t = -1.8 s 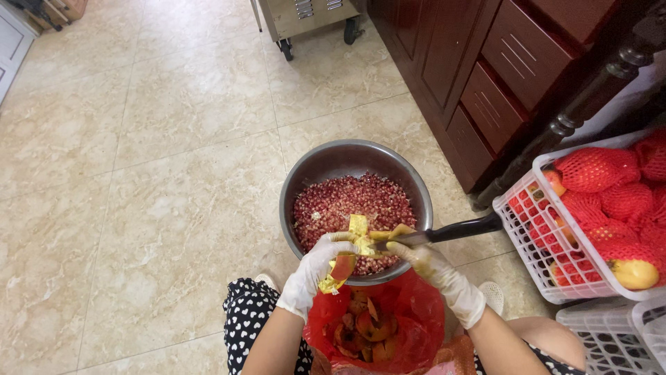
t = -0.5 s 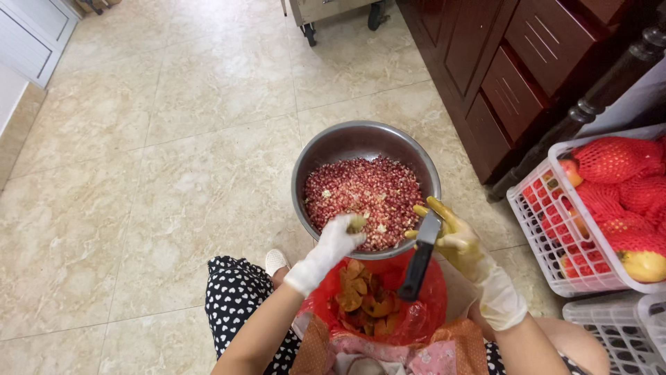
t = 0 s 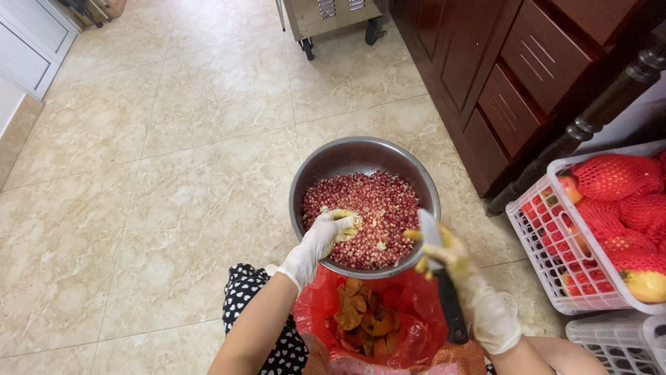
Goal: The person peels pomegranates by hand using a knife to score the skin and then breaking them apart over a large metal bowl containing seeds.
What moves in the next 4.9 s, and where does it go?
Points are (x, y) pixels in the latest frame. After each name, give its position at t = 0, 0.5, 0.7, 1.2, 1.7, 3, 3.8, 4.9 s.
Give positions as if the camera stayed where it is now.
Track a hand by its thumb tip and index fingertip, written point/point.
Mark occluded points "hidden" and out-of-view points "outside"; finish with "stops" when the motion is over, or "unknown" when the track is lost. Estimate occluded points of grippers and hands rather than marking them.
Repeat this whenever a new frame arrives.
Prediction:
black-handled knife: (442, 274) (399, 282) (399, 283) (401, 283) (401, 287) (408, 288) (419, 287) (431, 292)
bits of pale pomegranate pith: (353, 222) (356, 234) (358, 232) (360, 226) (362, 228) (359, 239) (322, 201) (341, 210)
left hand: (351, 222)/(354, 219) (358, 223)/(363, 219) (361, 226)/(363, 220) (361, 227)/(364, 217) (364, 235)/(365, 222) (362, 229)/(366, 226) (325, 200)/(325, 193) (347, 207)/(346, 207)
right hand: (427, 248)/(430, 214) (374, 247)/(372, 225) (378, 245)/(375, 227) (386, 238)/(378, 227) (376, 248)/(374, 230) (373, 260)/(372, 231) (395, 237)/(395, 225) (409, 240)/(399, 232)

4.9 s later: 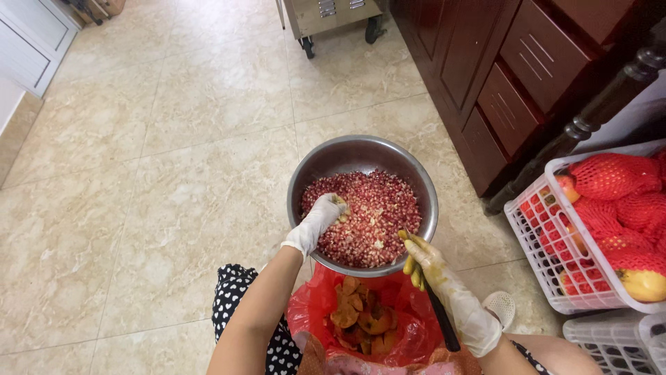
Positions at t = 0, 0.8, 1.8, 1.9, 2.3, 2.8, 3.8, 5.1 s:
black-handled knife: (431, 295) (435, 290) (416, 288) (416, 288) (416, 290) stops
bits of pale pomegranate pith: (341, 211) (356, 210) (373, 243) (372, 243) (373, 243) (364, 237) (374, 245) (369, 248)
left hand: (347, 209)/(347, 209) (363, 201)/(363, 202) (374, 225)/(376, 225) (374, 225)/(376, 226) (374, 226)/(376, 226) (365, 224)/(369, 223) (381, 235)/(385, 231) (372, 230)/(377, 231)
right hand: (410, 243)/(400, 234) (412, 240)/(404, 227) (402, 237)/(391, 266) (403, 237)/(396, 272) (404, 237)/(394, 257) (407, 241)/(398, 234) (398, 246)/(391, 226) (399, 249)/(387, 231)

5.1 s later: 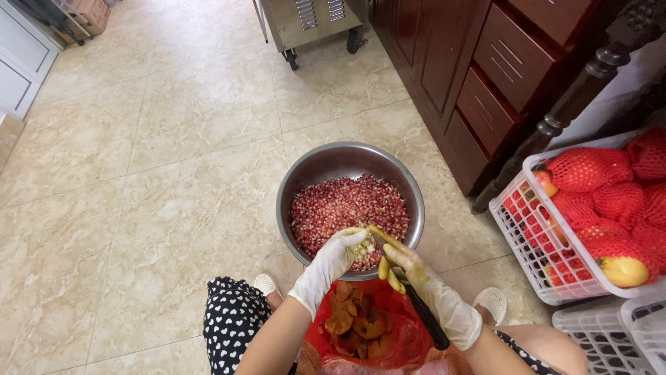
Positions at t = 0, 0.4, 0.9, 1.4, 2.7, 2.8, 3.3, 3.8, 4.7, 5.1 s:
black-handled knife: (409, 291) (407, 293) (404, 289) (402, 287) (424, 280) stops
left hand: (362, 232)/(367, 232) (360, 231)/(364, 230) (358, 229)/(363, 228) (359, 231)/(362, 232) (356, 276)/(356, 271) (359, 245)/(359, 238) (344, 203)/(344, 203) (347, 209)/(349, 208) (332, 227)/(340, 220) (337, 222)/(336, 222)
right hand: (388, 247)/(376, 231) (379, 251)/(371, 230) (378, 249)/(369, 230) (380, 242)/(368, 229) (415, 230)/(400, 230) (415, 230)/(400, 229) (419, 228)/(401, 227) (417, 229)/(399, 230) (415, 233)/(395, 234) (412, 233)/(392, 236)

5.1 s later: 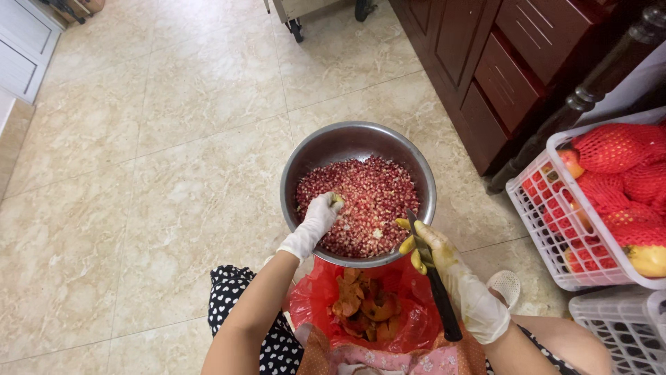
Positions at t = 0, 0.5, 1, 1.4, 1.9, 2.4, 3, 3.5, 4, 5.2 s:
black-handled knife: (434, 274) (434, 276) (435, 274) (436, 274) (436, 274) (438, 270) (438, 271) (439, 274) (448, 275) (445, 278)
left hand: (342, 207)/(340, 207) (348, 221)/(350, 220) (380, 224)/(381, 222) (357, 207)/(361, 203) (356, 212)/(356, 212) (375, 209)/(378, 201) (382, 216)/(387, 213) (378, 218)/(378, 218) (358, 309)/(366, 292) (383, 228)/(382, 223)
right hand: (420, 222)/(399, 224) (419, 223)/(398, 225) (422, 221)/(401, 223) (421, 222)/(400, 223) (425, 219)/(403, 221) (426, 218)/(405, 220) (428, 219)/(406, 220) (424, 220)/(408, 218) (435, 215)/(415, 215) (430, 227)/(445, 224)

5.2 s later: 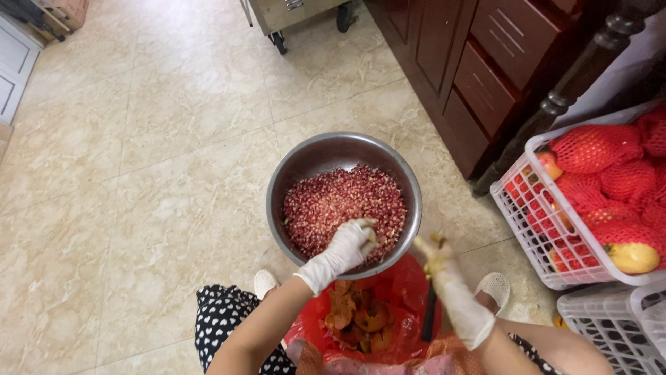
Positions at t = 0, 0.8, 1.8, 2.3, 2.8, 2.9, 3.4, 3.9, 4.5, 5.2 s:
black-handled knife: (433, 289) (420, 293) (417, 296) (418, 295) (417, 295) (417, 295) (418, 298) (413, 304) (660, 233) (662, 289)
yellow pomegranate: (634, 257) (634, 257) (634, 257) (634, 257) (634, 257) (634, 257) (634, 257) (634, 257) (640, 255) (648, 252)
red foam fruit net: (628, 235) (628, 235) (628, 235) (628, 235) (628, 235) (628, 235) (628, 235) (628, 235) (628, 235) (646, 233)
left hand: (370, 241)/(369, 236) (329, 218)/(318, 184) (298, 192)/(302, 188) (314, 203)/(313, 202) (366, 240)/(371, 238) (367, 242)/(371, 240) (371, 229)/(373, 226) (376, 227)/(377, 226) (395, 315)/(399, 293) (459, 288)/(465, 276)
right hand: (416, 238)/(431, 234) (401, 255)/(407, 254) (399, 254)/(403, 253) (399, 255)/(403, 253) (399, 254)/(403, 254) (399, 254)/(404, 254) (400, 256)/(403, 256) (394, 256)/(399, 251) (615, 236)/outside (635, 237)/outside

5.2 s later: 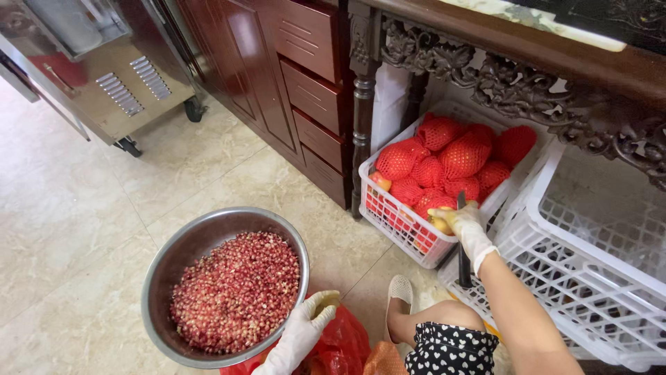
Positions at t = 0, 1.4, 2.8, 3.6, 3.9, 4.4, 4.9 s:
black-handled knife: (463, 240) (293, 362) (277, 320) (277, 323) (263, 324) (259, 313) (255, 320)
yellow pomegranate: (444, 219) (159, 373) (214, 316) (221, 314) (218, 317) (227, 319) (217, 322)
red foam fruit net: (437, 206) (264, 358) outside stops
left hand: (333, 310)/(336, 297) outside/(142, 354) (219, 325)/(201, 298) (222, 323)/(204, 300) (218, 325)/(205, 300) (194, 315)/(232, 303) (206, 326)/(208, 302)
right hand: (433, 212)/(466, 204) outside/(292, 338) (242, 324)/(239, 298) (246, 322)/(244, 297) (242, 329)/(243, 294) (248, 321)/(239, 303) (248, 328)/(239, 299)

